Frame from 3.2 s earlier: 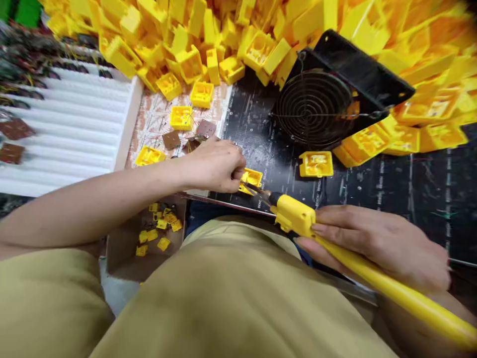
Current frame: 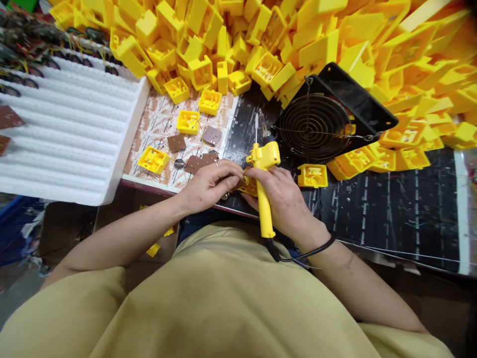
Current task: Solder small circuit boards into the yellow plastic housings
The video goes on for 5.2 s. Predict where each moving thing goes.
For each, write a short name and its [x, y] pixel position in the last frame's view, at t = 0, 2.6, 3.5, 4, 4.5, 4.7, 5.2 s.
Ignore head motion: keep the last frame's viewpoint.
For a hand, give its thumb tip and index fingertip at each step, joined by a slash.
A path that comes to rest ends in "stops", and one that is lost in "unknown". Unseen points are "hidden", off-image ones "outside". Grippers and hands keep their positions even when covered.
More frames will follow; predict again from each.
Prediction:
yellow soldering gun: [265, 157] [332, 173] [310, 134] [329, 151] [358, 214] [364, 233] [352, 223]
yellow plastic housing: [248, 185] [249, 184] [262, 174] [264, 182] [271, 210] stops
left hand: [241, 182]/[243, 186] [241, 195]/[248, 177] [254, 175]/[259, 178] [259, 188]/[255, 177] [259, 217]/[265, 201] [258, 218]/[271, 205] [254, 217]/[263, 207]
right hand: [247, 190]/[244, 175] [277, 208]/[276, 193] [260, 188]/[270, 162] [261, 194]/[280, 178] [274, 223]/[271, 197] [282, 230]/[273, 203] [286, 221]/[274, 199]

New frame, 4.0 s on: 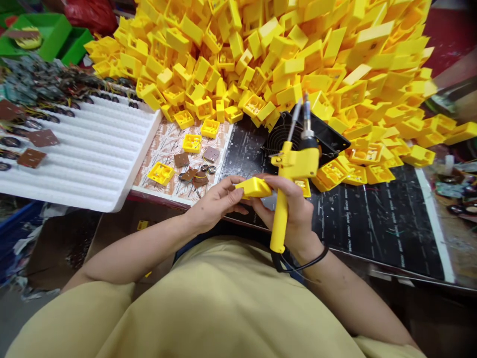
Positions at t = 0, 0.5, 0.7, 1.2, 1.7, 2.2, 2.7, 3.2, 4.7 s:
yellow soldering gun: [298, 163] [328, 212] [331, 225] [323, 218] [315, 205] [293, 180] [271, 177] [271, 174] [336, 180]
yellow plastic housing: [253, 188] [261, 213] [261, 215] [260, 216] [257, 212] [245, 199] [245, 198] [243, 195] [241, 198]
small wired circuit board: [200, 178] [200, 178] [200, 178] [200, 178] [200, 178] [200, 178] [195, 172] [213, 152] [200, 178]
left hand: [248, 191]/[247, 186] [250, 216]/[255, 204] [249, 218]/[260, 207] [247, 218]/[254, 210] [246, 217]/[248, 212] [240, 210]/[241, 199] [214, 154]/[210, 156] [216, 123]/[211, 127] [189, 177]/[186, 181]
right hand: [253, 199]/[264, 182] [265, 227]/[260, 201] [271, 231]/[262, 205] [274, 223]/[263, 203] [261, 221]/[269, 220] [258, 219]/[261, 199] [250, 212]/[249, 193] [248, 206]/[247, 191] [283, 210]/[291, 191]

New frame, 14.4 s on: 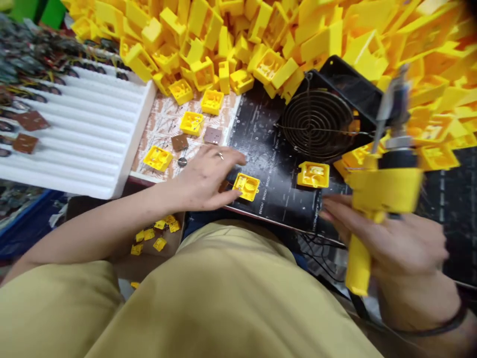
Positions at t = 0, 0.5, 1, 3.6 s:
yellow soldering gun: [384, 191] [318, 178] [334, 210] [346, 179]
left hand: [243, 192]/[248, 165] [237, 182]/[236, 174] [233, 175]/[233, 178] [236, 176]/[232, 179]
right hand: [320, 209]/[315, 205] [297, 196]/[285, 196] [331, 231]/[351, 197] [305, 213]/[304, 188]

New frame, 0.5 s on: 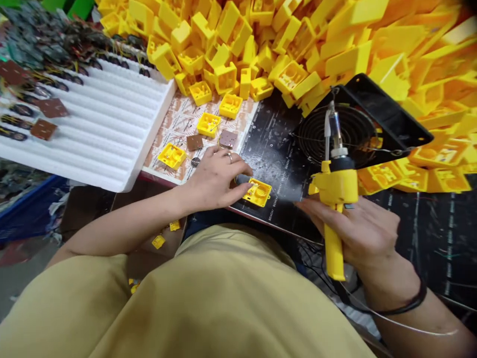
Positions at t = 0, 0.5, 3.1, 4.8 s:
yellow soldering gun: [335, 187] [353, 220] [368, 191] [321, 178]
yellow plastic housing: [327, 184] [327, 184] [327, 184] [285, 187]
right hand: [310, 204]/[300, 202] [347, 241]/[373, 208] [319, 221]/[326, 196] [284, 199]/[281, 181]

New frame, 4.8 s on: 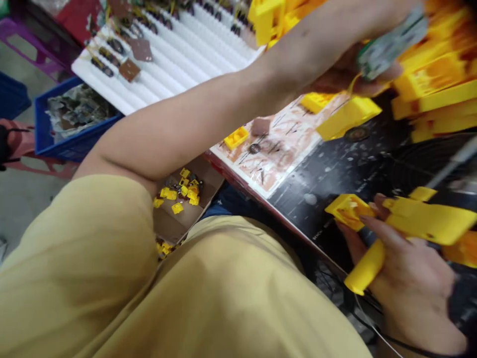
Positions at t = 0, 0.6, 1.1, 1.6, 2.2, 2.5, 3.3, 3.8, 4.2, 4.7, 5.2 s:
yellow soldering gun: [425, 221] [403, 194] [399, 188] [397, 198] [398, 200] [391, 196] [388, 195] outside [418, 193] [367, 180] [373, 184]
yellow plastic housing: [350, 211] hidden hidden hidden hidden hidden hidden [385, 213] [385, 213] [385, 213] hidden
yellow plastic housing: hidden [324, 210] [319, 202] [319, 205] [319, 204] [314, 202] [312, 198] [310, 188] [309, 188] [313, 209] [306, 195]
small wired circuit board: hidden [326, 176] [315, 177] [323, 179] [327, 180] [325, 178] [318, 175] hidden hidden hidden hidden
right hand: [341, 222]/[363, 204] [310, 218]/[347, 203] [308, 214]/[339, 196] [313, 218]/[341, 202] [311, 219]/[343, 201] [307, 217]/[342, 196] [315, 212]/[345, 190] [365, 222]/[396, 206] unknown

